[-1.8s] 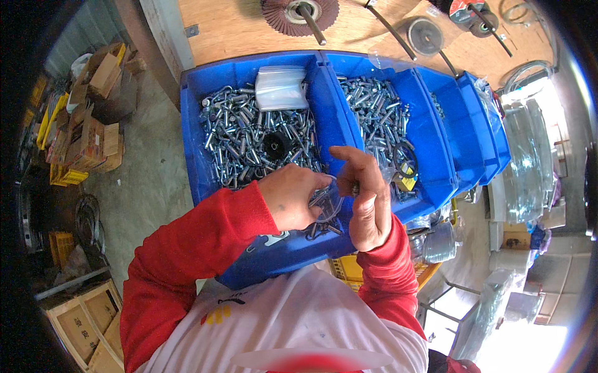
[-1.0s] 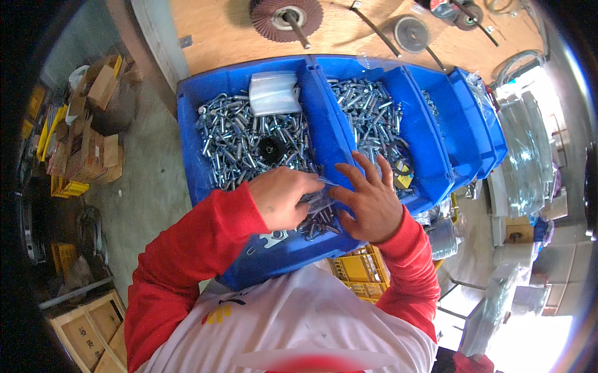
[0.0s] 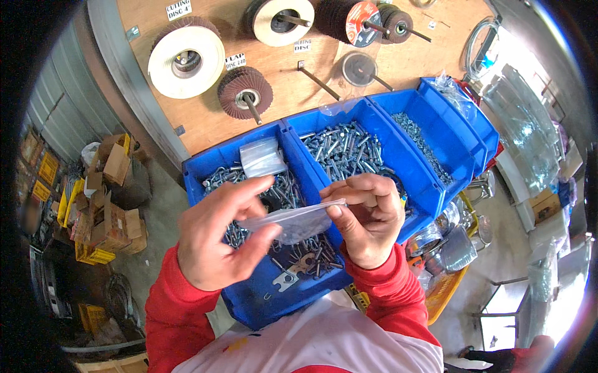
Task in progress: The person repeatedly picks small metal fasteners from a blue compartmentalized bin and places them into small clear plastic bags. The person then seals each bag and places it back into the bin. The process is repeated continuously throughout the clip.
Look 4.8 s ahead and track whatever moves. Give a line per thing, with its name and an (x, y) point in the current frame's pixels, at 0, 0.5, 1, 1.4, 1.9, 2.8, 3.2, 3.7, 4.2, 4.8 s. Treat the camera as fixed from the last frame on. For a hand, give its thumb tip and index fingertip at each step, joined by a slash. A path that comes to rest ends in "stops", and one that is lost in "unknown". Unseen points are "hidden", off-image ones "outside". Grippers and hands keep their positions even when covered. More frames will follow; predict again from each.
clear zip bag of fasteners: (297, 223) (321, 230) (327, 228) (331, 223) (337, 223) (374, 274) (472, 124) hidden hidden hidden
clear zip bag: hidden hidden hidden hidden hidden hidden hidden hidden (297, 261) (317, 251)
left hand: (274, 223)/(271, 188) (320, 221)/(317, 222) (319, 222)/(314, 221) (315, 218)/(312, 218) (307, 214)/(307, 213) (352, 270)/(354, 265) outside/(299, 356) (258, 177)/(255, 176) (291, 240)/(293, 248) (292, 281)/(295, 269)
right hand: (323, 210)/(339, 194) (329, 218)/(326, 211) (344, 215)/(346, 216) (341, 217)/(344, 214) (353, 215)/(354, 216) (363, 281)/(359, 267) (487, 109)/(487, 107) (369, 216)/(371, 211) (316, 237)/(312, 229) (334, 216)/(327, 223)

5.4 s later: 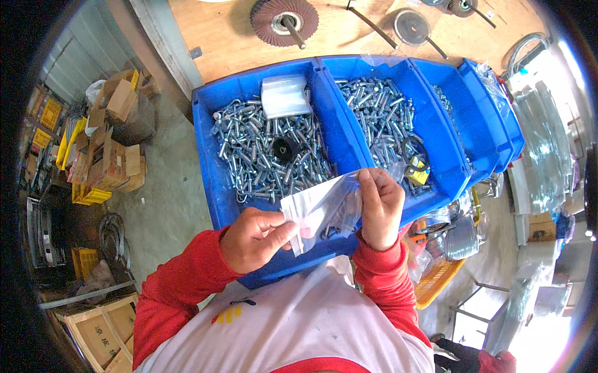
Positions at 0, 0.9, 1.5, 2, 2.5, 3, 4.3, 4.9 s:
clear zip bag: (322, 209) (297, 203) (315, 208) (311, 201) (305, 198) (303, 158) (282, 134) (283, 135)
left hand: (298, 232)/(303, 231) (307, 243)/(292, 239) (310, 241)/(299, 239) (309, 234)/(303, 234) (287, 188)/(283, 191) (269, 159)/(289, 140) (259, 144)/(272, 131) (259, 147)/(271, 134)
right hand: (365, 172)/(354, 179) (307, 236)/(304, 235) (320, 234)/(322, 233) (314, 227)/(315, 225) (317, 212)/(321, 218) (305, 186)/(309, 192) (284, 247)/(285, 247) (296, 233)/(289, 224)

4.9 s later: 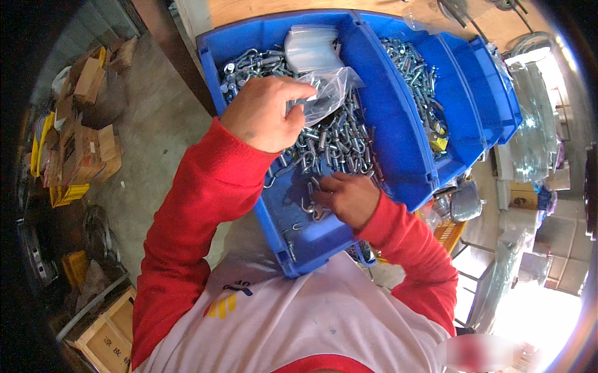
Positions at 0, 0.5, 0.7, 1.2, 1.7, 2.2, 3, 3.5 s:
clear zip bag: (328, 93) (331, 94) (353, 126) (335, 161) (331, 170) (336, 155) (352, 179) (363, 174)
bunch of metal hook bolts: (315, 194) (325, 193) (403, 182) (354, 177) (340, 163) hidden hidden hidden
metal hook bolt: hidden hidden hidden hidden hidden (316, 200) (348, 189) hidden
left hand: (296, 107)/(310, 92) (308, 120)/(312, 93) (329, 146)/(336, 115) (333, 180)/(345, 159) (330, 188)/(338, 159) (331, 174)/(338, 131) (338, 203)/(349, 164) (353, 190)/(363, 160)
right hand: (328, 205)/(319, 195) (324, 203)/(329, 193) (372, 193)/(371, 175) (351, 179)/(348, 166) (348, 184)/(351, 165) (322, 205)/(322, 198) (354, 206)/(357, 184) (442, 145)/(441, 142)

